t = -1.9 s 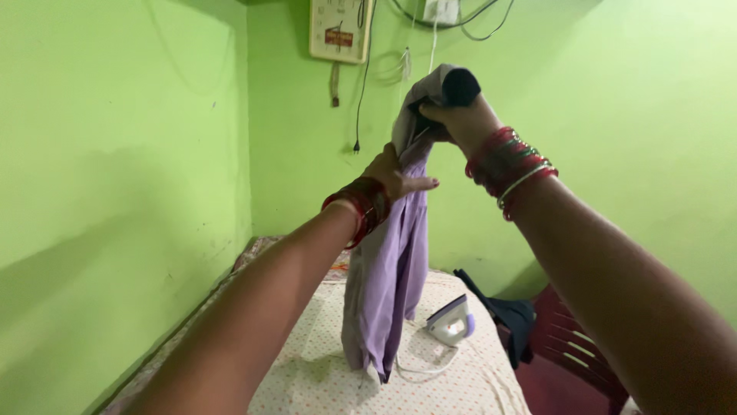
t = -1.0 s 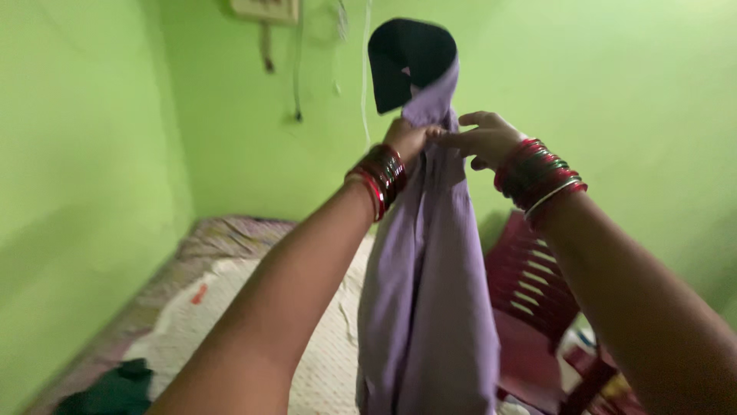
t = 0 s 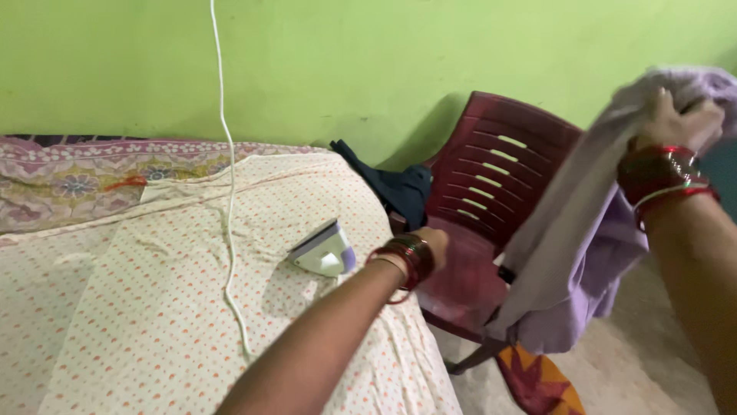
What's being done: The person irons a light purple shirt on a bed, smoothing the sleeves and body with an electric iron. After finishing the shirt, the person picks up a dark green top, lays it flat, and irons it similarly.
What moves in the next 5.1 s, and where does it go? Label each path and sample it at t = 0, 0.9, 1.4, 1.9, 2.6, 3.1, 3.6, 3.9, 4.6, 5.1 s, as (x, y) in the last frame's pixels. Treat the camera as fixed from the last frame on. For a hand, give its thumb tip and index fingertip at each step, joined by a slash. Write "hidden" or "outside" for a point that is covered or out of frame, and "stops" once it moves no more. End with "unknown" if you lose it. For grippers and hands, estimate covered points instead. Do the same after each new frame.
light purple shirt: (587, 225) (178, 234) stops
dark green top: outside outside outside outside outside outside outside outside (6, 258) (131, 320)
left hand: (437, 254)/(437, 252) (370, 183)/(376, 172) (68, 299)/(100, 261) unknown
right hand: (664, 93)/(673, 93) (427, 136)/(413, 131) (125, 265)/(135, 227) outside outside (126, 359)/(106, 326) (60, 410)/(35, 355) (5, 324)/(15, 268) (141, 199)/(132, 184) (216, 332)/(207, 335)

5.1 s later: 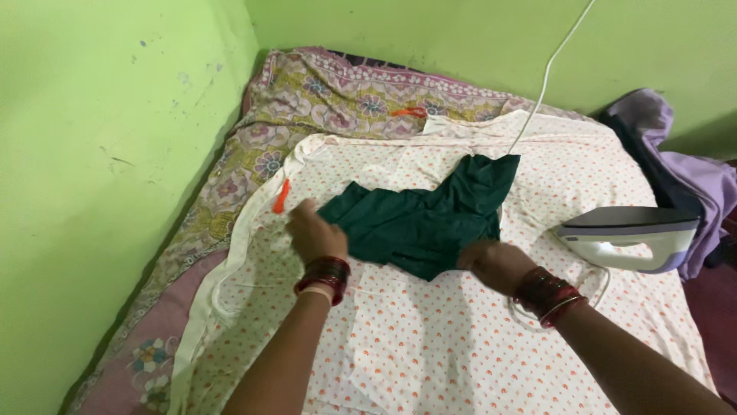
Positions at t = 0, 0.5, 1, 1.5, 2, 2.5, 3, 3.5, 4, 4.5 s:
dark green top: (424, 225) (433, 222) (445, 220) (467, 254) (452, 267) (438, 251) (437, 273) (449, 224) (406, 284) (427, 294)
left hand: (328, 224)/(314, 203) (398, 245)/(403, 232) (405, 217)/(406, 186) (444, 199)/(448, 205) (461, 182)/(453, 188) (429, 173)/(436, 177) (439, 224)/(421, 215) (361, 203)/(367, 182) (391, 198)/(397, 202) (399, 208)/(400, 216)
right hand: (475, 263)/(462, 261) (477, 246)/(475, 222) (467, 193)/(457, 188) (472, 218)/(459, 183) (423, 229)/(417, 221) (446, 191)/(433, 193) (494, 176)/(526, 109) (534, 149)/(515, 146) (472, 239)/(460, 198) (490, 187)/(490, 177)

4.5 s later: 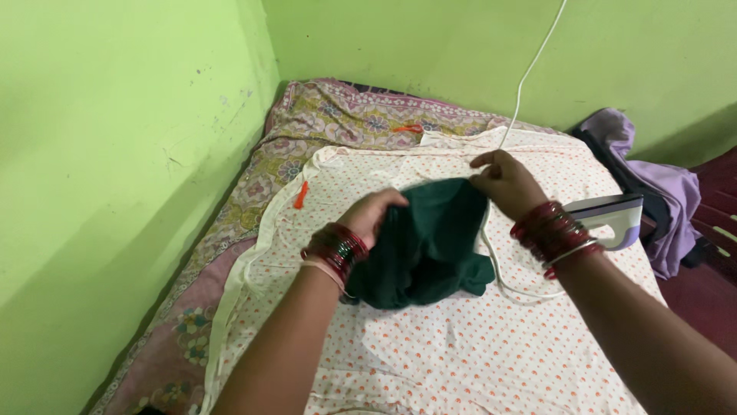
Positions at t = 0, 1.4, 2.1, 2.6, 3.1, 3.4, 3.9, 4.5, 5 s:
dark green top: (426, 248) (434, 257) (467, 249) (475, 194) (444, 230) (455, 221) (452, 232) (502, 200) (475, 218)
left hand: (403, 192)/(403, 200) (419, 199)/(404, 214) (491, 201)/(495, 183) (525, 220)/(522, 216) (423, 196)/(406, 192) (413, 217)/(409, 209) (462, 189)/(455, 176) (364, 227)/(357, 215) (345, 211)/(329, 195)
right hand: (471, 170)/(472, 167) (448, 202)/(443, 213) (470, 192)/(459, 193) (509, 183)/(493, 177) (473, 184)/(464, 187) (528, 126)/(524, 126) (482, 177)/(476, 168) (661, 110)/(646, 116) (604, 138)/(605, 154)

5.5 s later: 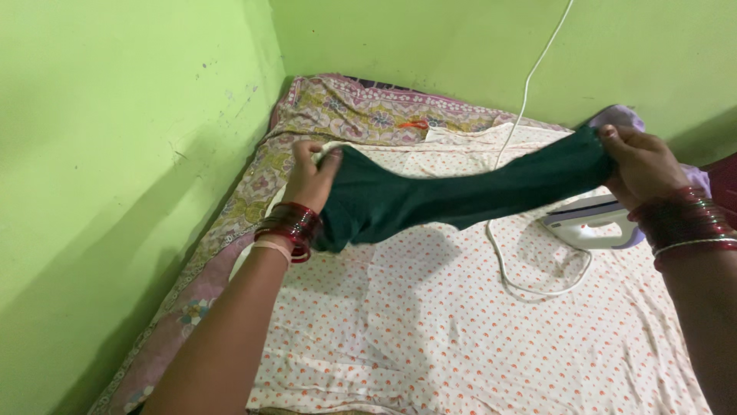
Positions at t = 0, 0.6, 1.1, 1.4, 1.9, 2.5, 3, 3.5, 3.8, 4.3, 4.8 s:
dark green top: (461, 198) (447, 234) (431, 161) (387, 222) (384, 228) (387, 243) (403, 245) (405, 248) (397, 245) (404, 234) (394, 235)
left hand: (337, 159)/(317, 143) (305, 176)/(304, 169) (318, 176)/(341, 170) (355, 304)/(359, 282) (359, 297)/(363, 290) (390, 308)/(371, 290) (444, 331)/(431, 340) (383, 236)/(383, 236) (325, 207)/(319, 190) (339, 187)/(338, 175) (297, 289)/(285, 285)
right hand: (609, 124)/(589, 129) (557, 175)/(559, 165) (513, 171)/(515, 164) (455, 299)/(453, 295) (449, 313)/(448, 278) (477, 305)/(470, 296) (504, 270)/(497, 264) (482, 250)/(484, 235) (443, 213)/(433, 200) (454, 183)/(450, 168) (339, 292)/(328, 263)

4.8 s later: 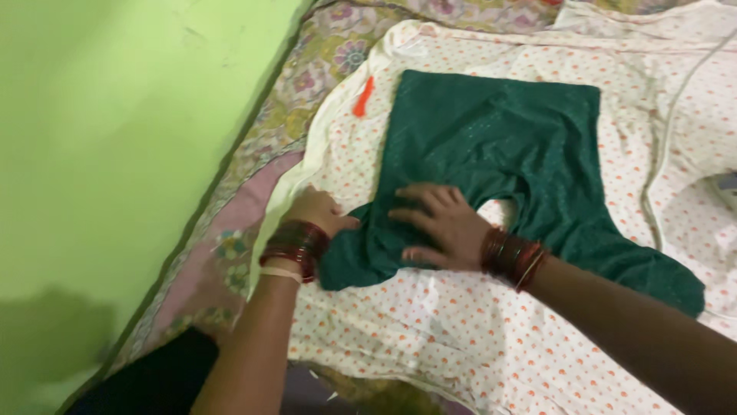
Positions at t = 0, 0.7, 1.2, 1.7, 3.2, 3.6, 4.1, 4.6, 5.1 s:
dark green top: (495, 179) (484, 185) (484, 192) (489, 209) (485, 200) (499, 207) (503, 208) (521, 175) (503, 157)
left hand: (350, 225)/(336, 216) (302, 214)/(296, 200) (274, 209)/(263, 202) (250, 197)/(250, 188) (277, 255)/(285, 198) (267, 240)/(272, 203) (427, 223)/(432, 199) (461, 95)/(436, 81) (416, 58)/(411, 54)
right hand: (407, 253)/(397, 212) (444, 271)/(429, 242) (444, 296)/(433, 277) (446, 287)/(433, 270) (448, 307)/(427, 252) (447, 332)/(435, 286) (564, 317)/(555, 298) (662, 106)/(657, 128) (628, 63)/(643, 69)

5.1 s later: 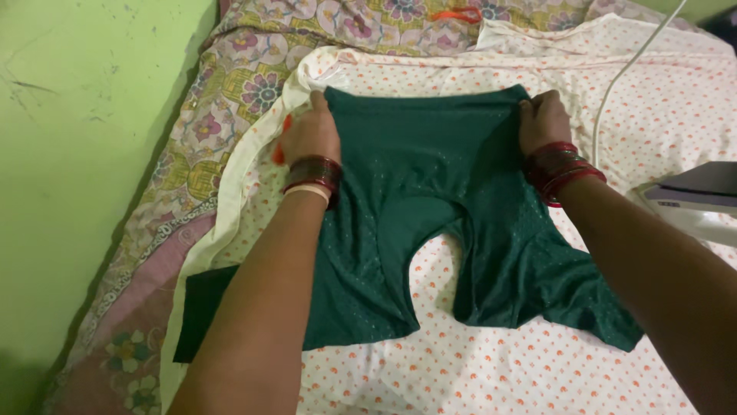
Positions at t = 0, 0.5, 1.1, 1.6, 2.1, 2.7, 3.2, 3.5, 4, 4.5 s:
dark green top: (428, 202) (422, 216) (407, 228) (414, 235) (408, 226) (396, 219) stops
white and purple electric iron: (697, 202) (697, 202) (697, 202) (697, 202) (697, 202) outside (586, 188) (476, 167) (496, 253) (505, 154)
left hand: (319, 110)/(315, 106) (406, 217)/(391, 174) (480, 356)/(500, 331) (497, 375)/(511, 362) (553, 354)/(538, 334) (552, 341)/(543, 293) (473, 311)/(455, 259) (475, 316)/(446, 252) (464, 316)/(443, 260) (430, 286)/(420, 242)
right hand: (527, 98)/(540, 102) (468, 239)/(485, 194) (592, 317)/(595, 278) (682, 295)/(667, 281) (670, 297)/(677, 298) outside (619, 174)/(645, 154) (472, 139)/(503, 129) (498, 227)/(525, 216) (504, 119)/(533, 108)

